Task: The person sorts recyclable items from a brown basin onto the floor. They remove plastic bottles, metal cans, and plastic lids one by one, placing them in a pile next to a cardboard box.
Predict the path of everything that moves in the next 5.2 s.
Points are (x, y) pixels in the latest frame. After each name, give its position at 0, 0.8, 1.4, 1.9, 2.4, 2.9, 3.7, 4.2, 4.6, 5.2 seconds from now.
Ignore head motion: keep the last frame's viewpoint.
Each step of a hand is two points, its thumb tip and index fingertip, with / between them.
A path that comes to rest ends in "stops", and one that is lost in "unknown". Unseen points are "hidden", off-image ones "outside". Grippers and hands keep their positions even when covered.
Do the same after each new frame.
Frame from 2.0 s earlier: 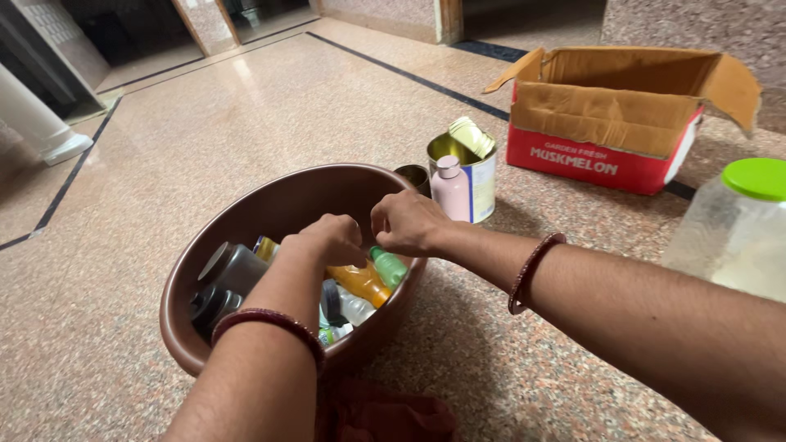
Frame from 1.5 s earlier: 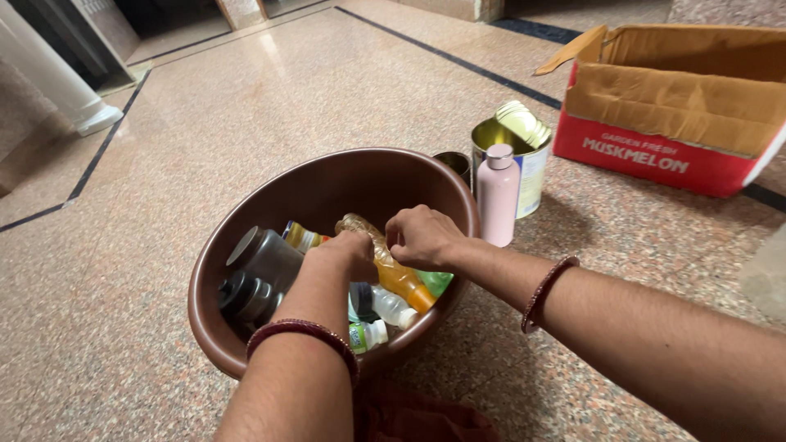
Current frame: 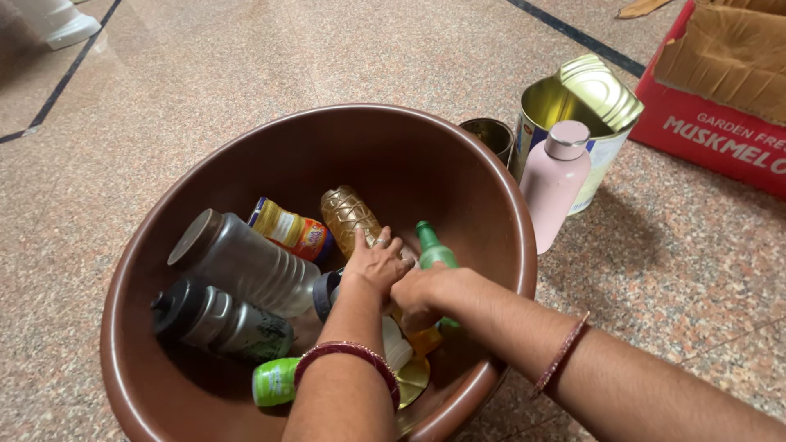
orange plastic bottle: (368, 252) (359, 236) (391, 251) (482, 268) (586, 298) (669, 350) (740, 364) (764, 365) (772, 354) (763, 363)
orange bottle cap: (425, 340) (454, 303) hidden hidden outside outside (784, 223) outside outside outside
left hand: (388, 297)/(408, 262) (394, 291)/(411, 222) (437, 294)/(438, 211) (579, 304)/(549, 216) (761, 279)/(640, 194) outside/(698, 256) (725, 324)/(716, 252) outside outside outside
right hand: (416, 326)/(418, 313) (436, 309)/(433, 250) (525, 271)/(501, 237) (639, 221)/(616, 188) (745, 220)/outside (743, 244)/(708, 223) (750, 304)/(735, 238) (739, 286)/(723, 244) (724, 290)/(746, 233) (709, 294)/(727, 245)

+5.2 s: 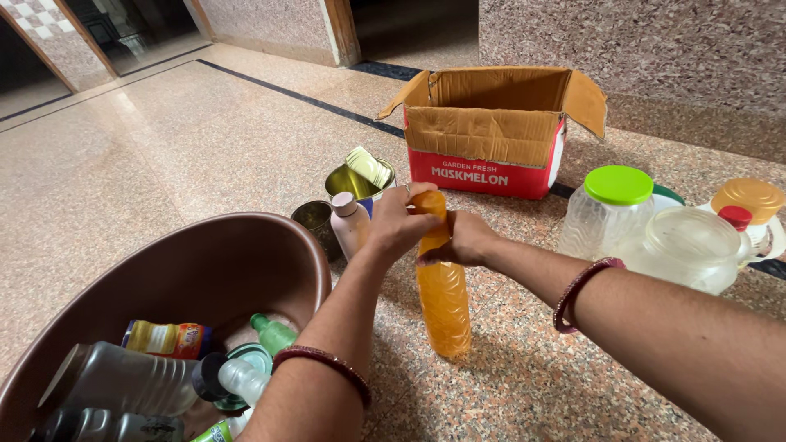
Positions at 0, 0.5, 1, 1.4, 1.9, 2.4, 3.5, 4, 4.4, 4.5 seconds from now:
orange plastic bottle: (443, 292) (455, 287) (454, 290) (464, 291) stops
orange bottle cap: (429, 203) (428, 191) (423, 192) (415, 186) (429, 181) (433, 189) (421, 199) (425, 207) stops
left hand: (438, 219)/(437, 200) (457, 201)/(431, 191) (448, 198)/(434, 193) (425, 189)/(411, 167) (433, 195)/(424, 165) (437, 189)/(422, 175) (429, 214)/(409, 196) (429, 215)/(408, 196) (433, 214)/(412, 195) (434, 217)/(415, 197)
right hand: (421, 265)/(431, 234) (437, 270)/(437, 227) (438, 268)/(438, 220) (425, 252)/(439, 195) (421, 212)/(431, 174) (423, 220)/(441, 191) (415, 236)/(424, 200) (423, 239)/(427, 202) stops

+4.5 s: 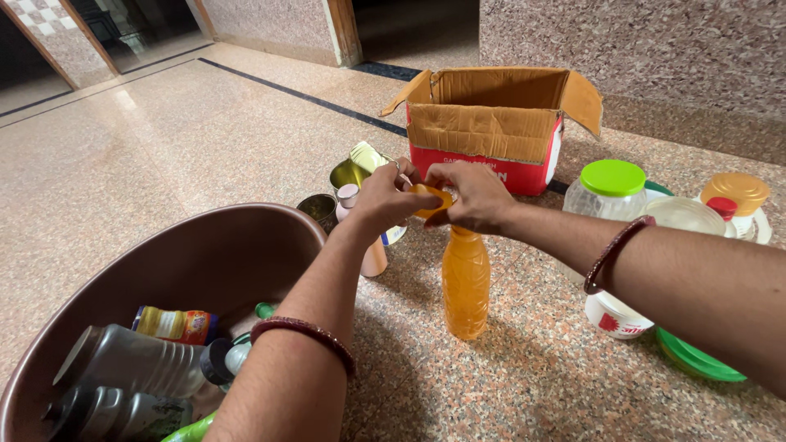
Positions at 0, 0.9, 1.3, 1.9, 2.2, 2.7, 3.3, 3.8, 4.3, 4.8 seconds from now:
orange bottle cap: (430, 200) (424, 178) (417, 188) (410, 190) (399, 198) (388, 207) (400, 207) (422, 190) (445, 182) (460, 174)
left hand: (436, 205)/(418, 186) (419, 192)/(411, 169) (420, 193)/(420, 188) (408, 198)/(409, 163) (394, 196)/(400, 181) (383, 198)/(394, 188) (400, 197)/(406, 190) (411, 192)/(404, 194) (424, 184)/(429, 182) (443, 176)/(441, 176)
right hand: (426, 230)/(433, 195) (421, 208)/(435, 175) (419, 211)/(425, 183) (419, 214)/(420, 186) (396, 219)/(417, 213) (380, 232)/(408, 224) (392, 232)/(413, 227) (406, 209)/(419, 178) (437, 207)/(444, 171) (448, 198)/(452, 167)

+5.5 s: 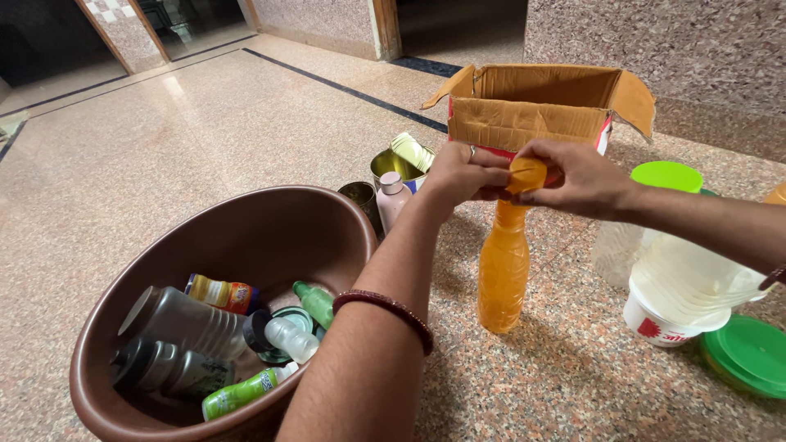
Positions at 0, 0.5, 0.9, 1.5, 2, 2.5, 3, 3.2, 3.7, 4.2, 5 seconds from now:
orange plastic bottle: (504, 270) (504, 270) (502, 272) (502, 272) (508, 270) (512, 276) (523, 273) (543, 259) (573, 222) (573, 245) (615, 257)
orange bottle cap: (526, 177) (526, 178) (512, 187) (519, 194) (535, 191) (540, 202) (546, 182) (528, 162) (546, 115) (581, 155) (642, 175)
left hand: (508, 175)/(512, 168) (498, 198)/(509, 174) (514, 232)/(503, 214) (516, 246)/(494, 220) (527, 245)/(499, 216) (531, 247)/(500, 221) (539, 271)/(518, 224) (555, 240)/(523, 219) (575, 194)/(554, 183) (590, 226)/(560, 200) (635, 243)/(609, 208)
right hand: (518, 203)/(518, 172) (511, 199)/(518, 172) (500, 210)/(498, 181) (528, 209)/(484, 195) (511, 210)/(496, 169) (509, 193)/(543, 200) (518, 201)/(545, 197) (527, 168)/(542, 171) (562, 254)/(556, 200) (590, 248)/(578, 210) (632, 222)/(626, 204)

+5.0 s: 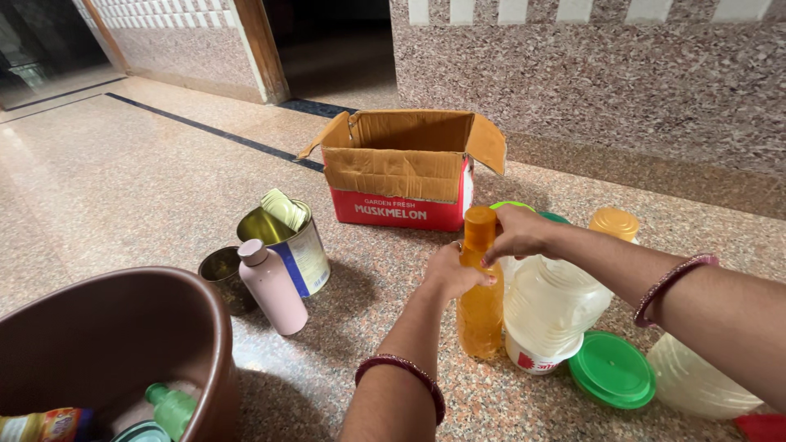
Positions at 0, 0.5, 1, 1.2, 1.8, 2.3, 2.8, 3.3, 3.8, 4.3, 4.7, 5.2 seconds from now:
orange plastic bottle: (480, 298) (495, 297) (500, 304) (472, 312) stops
orange bottle cap: (480, 223) (492, 224) (504, 236) stops
small clear bottle with white cap: outside outside outside outside outside outside outside outside outside outside outside (87, 410)
left hand: (493, 283)/(470, 249) (504, 280)/(475, 251) (493, 297)/(465, 254) (488, 296)/(460, 252) (472, 281)/(441, 249) (328, 248)/(330, 250) (190, 302)/(192, 297) (102, 410)/(111, 399) outside outside/(134, 436) outside/(119, 431) outside/(83, 405)
right hand: (486, 264)/(481, 245) (500, 266)/(495, 237) (522, 263)/(498, 233) (521, 235)/(508, 217) (512, 178)/(493, 164) (334, 247)/(321, 232) (197, 323)/(204, 307) (130, 387)/(124, 375) outside outside outside (131, 400)/(116, 368)

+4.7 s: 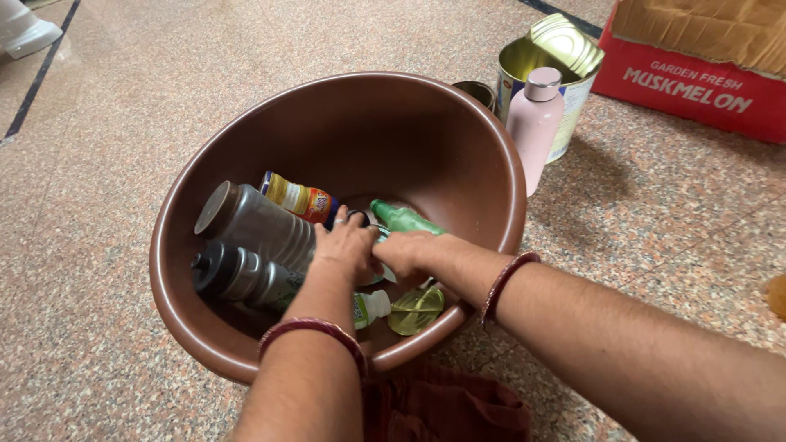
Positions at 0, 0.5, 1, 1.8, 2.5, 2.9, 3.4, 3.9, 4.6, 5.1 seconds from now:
small clear bottle with white cap: (383, 264) (396, 201) (489, 141) (698, 214) (769, 222) (716, 245) (716, 259) outside outside outside
left hand: (378, 278)/(378, 230) (393, 232)/(377, 196) (503, 155)/(475, 142) (706, 232)/(675, 190) outside/(785, 237) outside/(731, 237) (724, 274)/(674, 229) (758, 292)/(731, 277) outside outside
right hand: (407, 292)/(381, 272) (422, 208)/(408, 173) (503, 113)/(508, 99) (705, 182)/(706, 157) outside (766, 179)/(733, 218) (731, 230)/(700, 201) (785, 284)/(757, 244) outside outside

